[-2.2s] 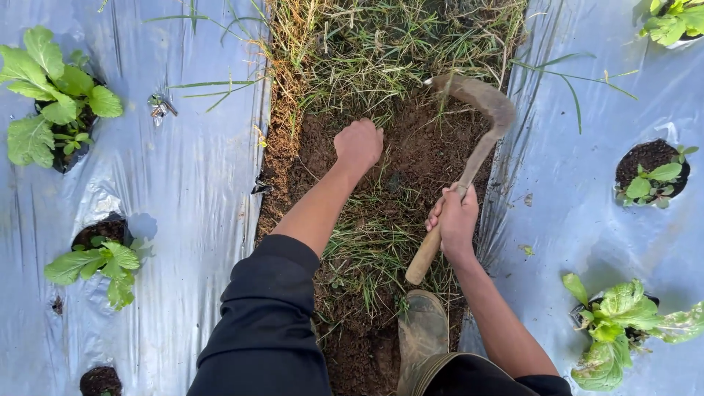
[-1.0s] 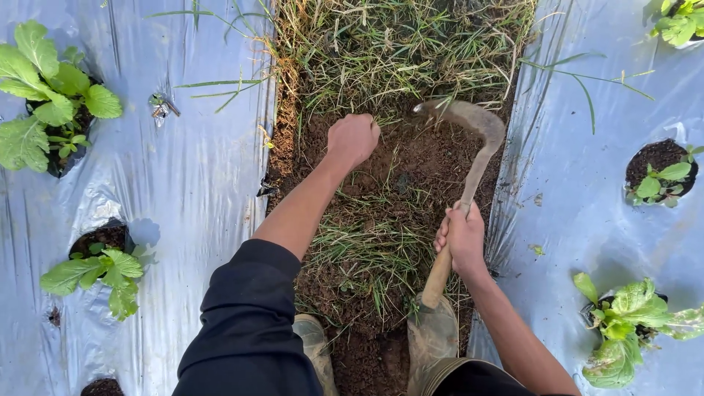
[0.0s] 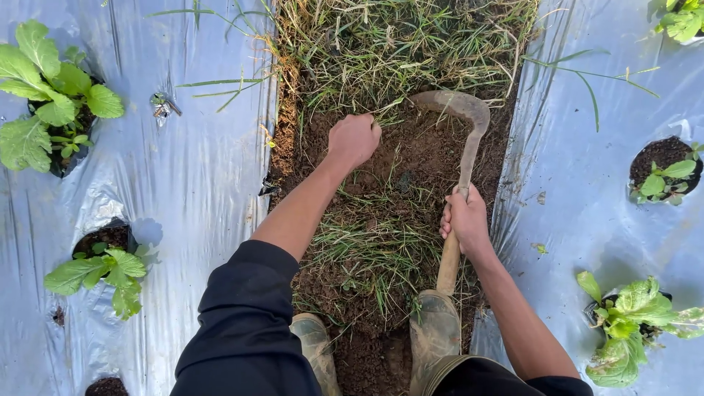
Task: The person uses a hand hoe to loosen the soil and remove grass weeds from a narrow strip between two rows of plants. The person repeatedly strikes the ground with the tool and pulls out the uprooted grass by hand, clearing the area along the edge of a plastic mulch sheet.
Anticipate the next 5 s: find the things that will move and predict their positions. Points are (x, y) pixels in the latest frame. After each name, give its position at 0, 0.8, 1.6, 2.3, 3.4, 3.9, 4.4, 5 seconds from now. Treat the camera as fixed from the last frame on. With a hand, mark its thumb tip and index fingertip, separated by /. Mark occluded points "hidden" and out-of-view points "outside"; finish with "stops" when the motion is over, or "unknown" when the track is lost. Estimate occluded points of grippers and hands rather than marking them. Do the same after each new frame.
hand hoe with curved blade and wooden handle: (466, 169) (465, 161) (442, 173) (449, 215) (440, 163) (428, 168) (420, 160) (418, 168)
left hand: (373, 128)/(371, 138) (375, 129)/(372, 134) (376, 131)/(373, 137) (360, 164)/(356, 158) (384, 213)/(382, 192) (355, 189)/(347, 155) (354, 189)/(348, 154) (349, 187)/(346, 154)
right hand: (448, 196)/(450, 196) (438, 188)/(441, 188) (430, 203)/(430, 203) (454, 256)/(450, 239) (428, 181)/(424, 183) (419, 185)/(414, 185) (411, 177)/(405, 178) (410, 183)/(406, 186)

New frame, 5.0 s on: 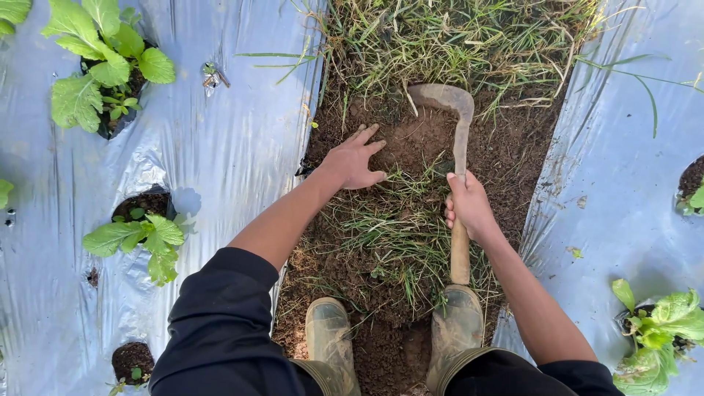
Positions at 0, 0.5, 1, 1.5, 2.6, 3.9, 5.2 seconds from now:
hand hoe with curved blade and wooden handle: (460, 161) (450, 147) (447, 140) (457, 147) (487, 149) (467, 135) (437, 135)
left hand: (387, 175)/(385, 142) (376, 172)/(375, 142) (376, 185)/(372, 153) (373, 188)/(372, 153) (372, 184)/(366, 153) (395, 198)/(392, 163) (370, 173)/(367, 167)
right hand: (452, 175)/(445, 178) (443, 161)/(438, 163) (440, 153)/(435, 156) (450, 160)/(445, 161) (477, 168)/(470, 166) (449, 153)/(443, 150) (430, 152)/(424, 155)

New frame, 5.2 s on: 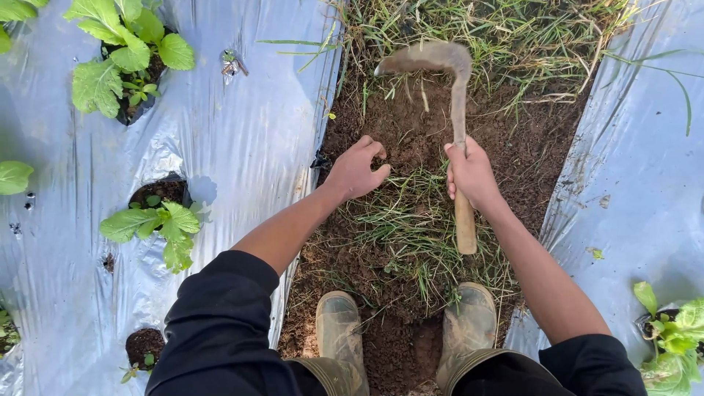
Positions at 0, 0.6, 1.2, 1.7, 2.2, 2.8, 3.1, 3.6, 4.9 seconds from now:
hand hoe with curved blade and wooden handle: (459, 128) (462, 186) (513, 154) (551, 214) (634, 186) (696, 173) (679, 167) (661, 163) (601, 175)
left hand: (387, 165)/(384, 159) (385, 151)/(378, 131) (424, 170)/(424, 158) (448, 171)/(442, 150) (504, 216)/(495, 194) (580, 114)/(625, 87) (546, 93)/(560, 82) (542, 78)/(548, 73) (540, 79)/(545, 76)
right hand: (450, 145)/(444, 148) (466, 211)/(461, 210) (498, 177)/(491, 178) (544, 236)/(545, 245) (605, 205)/(603, 209) (650, 189)/(654, 194) (640, 182)/(637, 183) (621, 184)/(617, 182) (582, 193)/(586, 189)

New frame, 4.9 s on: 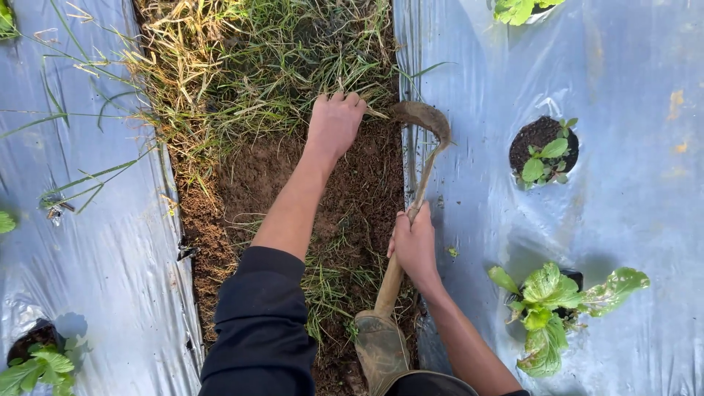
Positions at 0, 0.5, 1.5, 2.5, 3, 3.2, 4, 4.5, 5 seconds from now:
hand hoe with curved blade and wooden handle: (421, 190) (450, 174) (399, 197) (380, 192) (380, 177) (388, 175) (385, 182) (377, 190) (388, 179)
left hand: (351, 115)/(356, 110) (373, 122)/(378, 65) (350, 127)/(362, 120) (365, 120)/(358, 80) (357, 107)/(349, 108) (353, 104)/(344, 107) (344, 116)/(338, 122) (327, 141)/(318, 135) (370, 109)/(353, 90)
right hand: (404, 215)/(419, 203) (430, 200)/(438, 206) (362, 210)/(361, 211) (354, 212)/(349, 214) (364, 190)/(363, 190) (365, 191)/(373, 189) (365, 199)/(360, 202) (356, 207)/(355, 205) (366, 196)/(359, 198)

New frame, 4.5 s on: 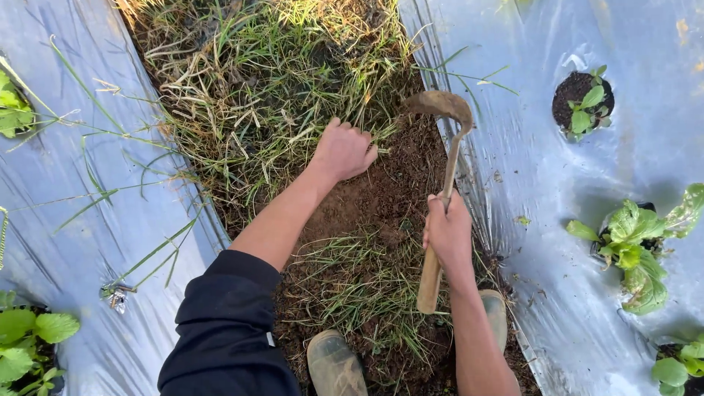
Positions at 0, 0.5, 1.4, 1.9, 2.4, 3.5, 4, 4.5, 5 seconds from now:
hand hoe with curved blade and wooden handle: (450, 178) (468, 161) (458, 154) (473, 155) (449, 162) (471, 199) (469, 198) (445, 190) (436, 197)
left hand: (376, 149)/(360, 147) (407, 109)/(384, 96) (391, 110)/(385, 128) (400, 87)/(408, 100) (395, 154)/(387, 163) (401, 156)/(401, 141) (378, 143)/(371, 124) (373, 147)/(370, 149) (369, 147)/(367, 150)
right hand: (434, 200)/(429, 200) (450, 184)/(443, 188) (440, 172)/(436, 168) (448, 175)/(441, 173) (433, 175)/(422, 179) (453, 218)/(441, 223) (451, 218)/(436, 222) (433, 204)/(422, 207) (425, 212)/(416, 211)

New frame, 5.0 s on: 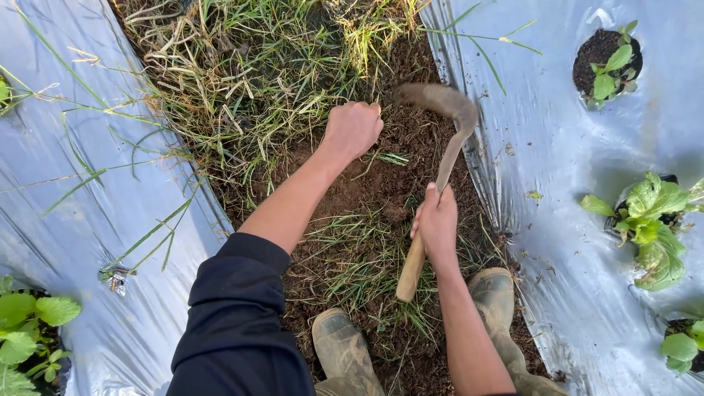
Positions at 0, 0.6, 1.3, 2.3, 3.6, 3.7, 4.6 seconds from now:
hand hoe with curved blade and wooden handle: (444, 173) (441, 193) (465, 163) (452, 190) (433, 174) (436, 166) (423, 169)
left hand: (373, 120)/(370, 124) (377, 114)/(361, 96) (369, 115)/(365, 123) (368, 118)/(361, 124) (364, 116)/(357, 124) (363, 115)/(357, 124) (379, 144)/(369, 154)
right hand: (433, 189)/(423, 188) (430, 212)/(419, 213) (449, 175)/(432, 176) (441, 208)/(429, 211) (421, 190)/(414, 189) (426, 181)/(417, 181) (413, 183)/(405, 187)

